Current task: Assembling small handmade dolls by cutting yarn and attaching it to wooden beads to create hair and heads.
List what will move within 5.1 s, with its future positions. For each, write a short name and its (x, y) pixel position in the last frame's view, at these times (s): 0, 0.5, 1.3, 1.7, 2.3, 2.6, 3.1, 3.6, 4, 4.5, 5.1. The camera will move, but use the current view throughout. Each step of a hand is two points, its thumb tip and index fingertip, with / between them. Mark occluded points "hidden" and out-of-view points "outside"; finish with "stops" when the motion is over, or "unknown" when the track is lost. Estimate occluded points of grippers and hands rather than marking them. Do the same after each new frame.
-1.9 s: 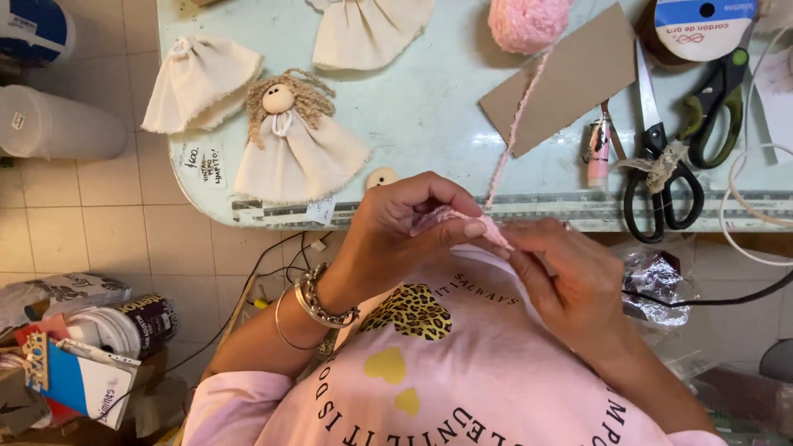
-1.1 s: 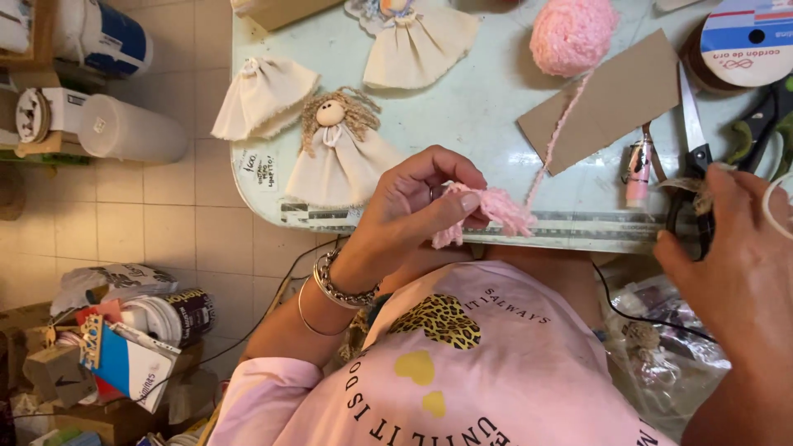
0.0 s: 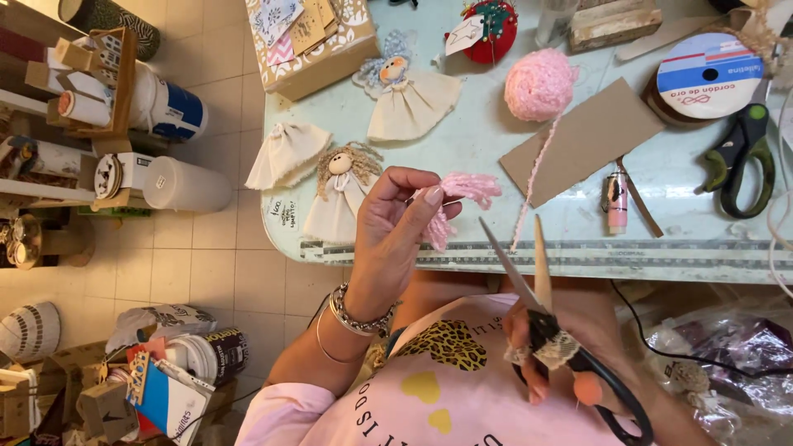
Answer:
pink yarn bundle: (455, 198) (475, 208) (502, 238) (461, 214) (430, 171) (451, 211) (442, 212) (418, 211) (407, 174) (447, 223) (416, 223)
black scissors with lace ribbon: (545, 327) (550, 296) (558, 283) (577, 286) (496, 310) (512, 277) (533, 265) (559, 275) (527, 322) (532, 262) (627, 192)
left hand: (437, 194)/(435, 186) (453, 217)/(454, 211) (471, 246)/(469, 241) (441, 210)/(445, 200) (403, 183)/(416, 164) (415, 236)/(419, 252) (418, 228)/(403, 230) (405, 214)/(388, 221) (387, 188)/(381, 191) (407, 250)/(405, 256) (410, 215)/(419, 203)
right hand: (589, 383)/(516, 344) (598, 352)/(513, 316) (587, 328)/(526, 310) (609, 343)/(542, 302) (536, 346)/(476, 338) (575, 308)/(488, 306) (584, 311)/(495, 289) (559, 322)/(527, 304) (597, 359)/(497, 351) (594, 275)/(510, 300) (628, 242)/(643, 209)

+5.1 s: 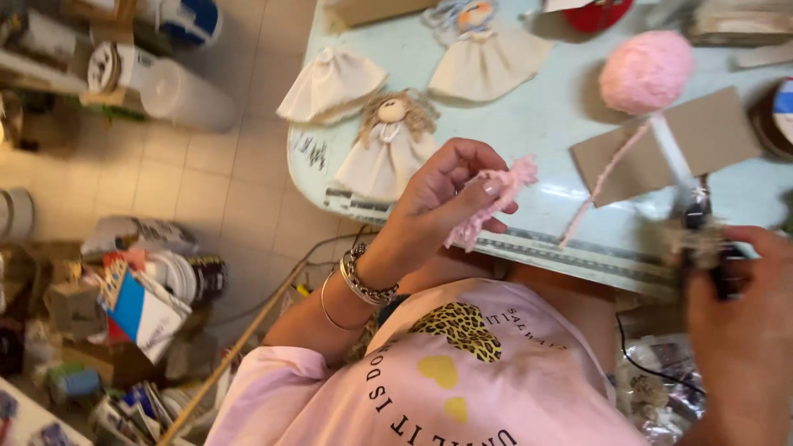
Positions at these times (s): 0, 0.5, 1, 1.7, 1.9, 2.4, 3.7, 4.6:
pink yarn bundle: (496, 198) (471, 221) (434, 227) (531, 239) (515, 239) (559, 239) (503, 185) (556, 175)
black scissors with lace ribbon: (694, 213) (692, 192) (692, 192) (692, 192) (692, 192) (692, 192) (742, 208) (546, 277)
left hand: (494, 189)/(502, 176) (468, 220)/(473, 208) (441, 230)/(444, 219) (400, 224)/(402, 219) (444, 228)/(443, 208) (486, 258)/(505, 246) (486, 176)/(482, 148) (529, 176)/(515, 154)
right hand: (689, 266)/(719, 236) (564, 253)/(593, 204) (469, 264)/(461, 192) (544, 216)/(535, 220) (544, 224)/(532, 228) (589, 197)/(579, 204) (735, 275)/(791, 219) (550, 321)/(532, 314)

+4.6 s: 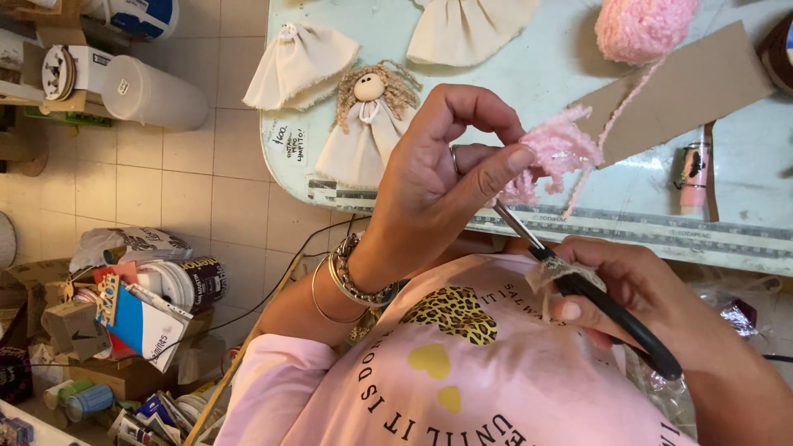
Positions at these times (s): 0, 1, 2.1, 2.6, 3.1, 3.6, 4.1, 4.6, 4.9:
pink yarn bundle: (550, 151) (529, 165) (443, 100) (470, 115) (500, 147) (506, 149) (493, 143) (546, 211) (518, 195)
black scissors with lace ribbon: (548, 258) (542, 262) (544, 283) (537, 271) (535, 266) (538, 262) (543, 264) (553, 280) (688, 175)
left hand: (520, 155)/(502, 131) (497, 152)/(491, 139) (410, 92)/(410, 74) (435, 108)/(436, 90) (468, 141)/(456, 129) (478, 149)/(459, 137) (459, 140)/(453, 130) (519, 200)/(499, 182) (499, 187)/(494, 167)
right hand: (557, 306)/(536, 297) (525, 304)/(533, 296) (525, 349)/(562, 324) (518, 329)/(527, 297) (507, 315)/(513, 286) (512, 317)/(512, 257) (518, 318)/(525, 255) (520, 286)/(563, 288) (682, 230)/(702, 173)

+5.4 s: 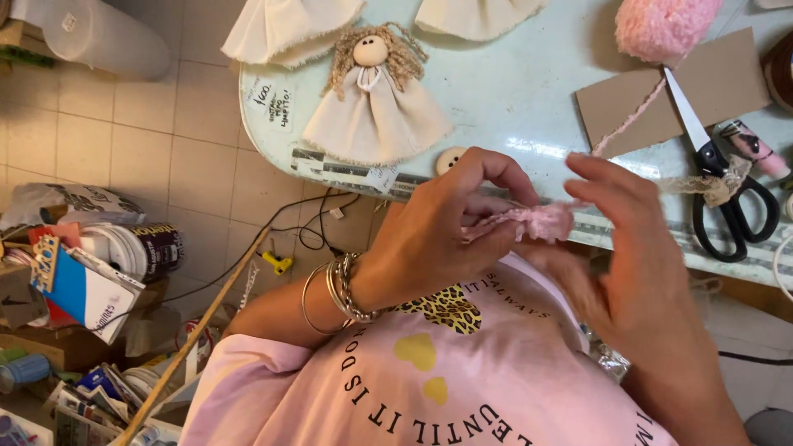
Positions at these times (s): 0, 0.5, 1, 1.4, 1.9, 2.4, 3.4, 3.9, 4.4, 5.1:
pink yarn bundle: (533, 222) (539, 208) (528, 225) (526, 233) (534, 232) (527, 242) (515, 262) (531, 232) (483, 393) (523, 249)
wooden bead doll head: (451, 161) (451, 161) (451, 161) (451, 161) (451, 161) (451, 161) (508, 192) (542, 201) (584, 212) (578, 222)
left hand: (514, 222)/(513, 188) (508, 220)/(518, 205) (523, 228)/(522, 214) (530, 240)/(533, 193) (519, 233)/(520, 216) (485, 281)/(490, 236) (502, 204)/(504, 170) (550, 245)/(534, 134) (580, 231)/(568, 163) (549, 249)/(567, 180)
right hand: (537, 256)/(571, 181) (605, 205)/(603, 189) (577, 224)/(584, 220) (553, 247)/(564, 173) (553, 248)/(556, 226) (506, 266)/(507, 261) (564, 304)/(556, 292) (547, 229)/(556, 218) (528, 381)/(505, 382) (589, 248)/(611, 228)

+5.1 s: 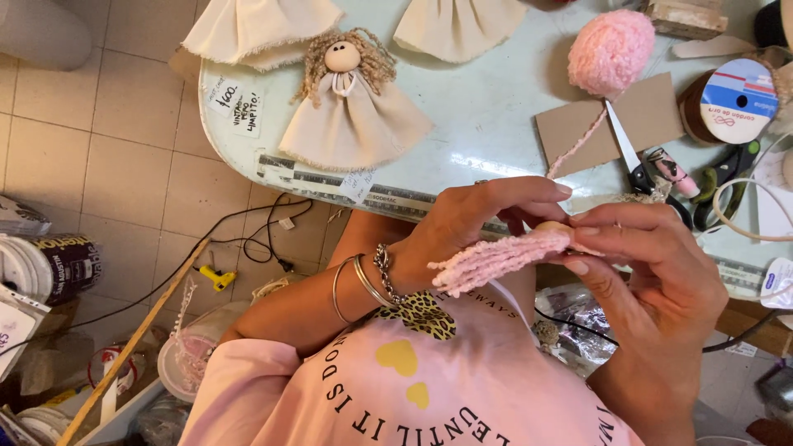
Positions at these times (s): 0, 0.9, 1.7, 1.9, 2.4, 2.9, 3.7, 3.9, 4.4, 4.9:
pink yarn bundle: (508, 256) (583, 223) (596, 220) (599, 219) (618, 220) (640, 248) (620, 223) (619, 222) (616, 226) (626, 214)
wooden bead doll head: (554, 232) (585, 241) (587, 236) (596, 234) (587, 236) (590, 236) (595, 237) (599, 237) (596, 242) (596, 226)
left hand: (537, 256)/(553, 193) (523, 253)/(531, 218) (573, 233)/(583, 211) (588, 241)/(594, 213) (585, 223)/(588, 199) (627, 263)/(648, 246) (577, 231)/(586, 216) (581, 236)/(580, 224) (576, 239)/(567, 228) (567, 223)/(550, 216)
right hand: (567, 254)/(586, 236) (603, 230)/(626, 216) (621, 239)/(643, 221) (612, 234)/(646, 232) (616, 238)/(648, 240) (610, 249)/(640, 246) (627, 239)/(654, 241) (649, 244)/(662, 244) (653, 249)/(670, 254) (674, 267)/(746, 241)

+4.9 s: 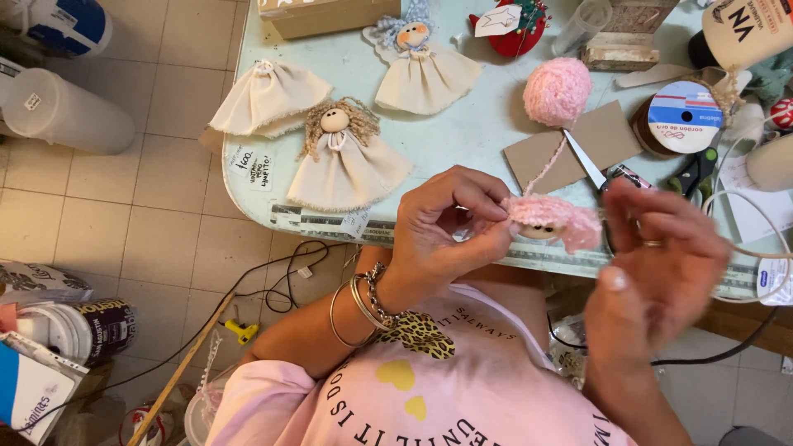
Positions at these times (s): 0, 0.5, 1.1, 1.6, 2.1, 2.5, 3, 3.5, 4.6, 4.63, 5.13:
pink yarn bundle: (555, 216) (554, 220) (560, 208) (569, 194) (574, 197) (563, 191) (559, 182) (560, 184) (570, 186) stops
wooden bead doll head: (541, 230) (552, 237) (556, 228) (562, 213) (565, 217) (562, 212) (555, 206) (564, 208) (564, 212) stops
left hand: (512, 229)/(496, 224) (526, 235)/(507, 229) (525, 230)/(505, 200) (543, 216)/(511, 207) (545, 221)/(519, 211) (540, 217)/(513, 197) (530, 207)/(504, 187) (539, 211)/(515, 194) (541, 210)/(533, 188) (542, 210)/(534, 187) (529, 200)/(550, 176)
right hand: (605, 256)/(657, 227) (564, 247)/(600, 240) (582, 229)/(613, 224) (626, 233)/(634, 211) (579, 217)/(614, 187) (575, 213)/(606, 194) (589, 208)/(610, 219) (577, 209)/(614, 189) (588, 203)/(619, 207) (589, 203)/(620, 207) (584, 207)/(615, 211)

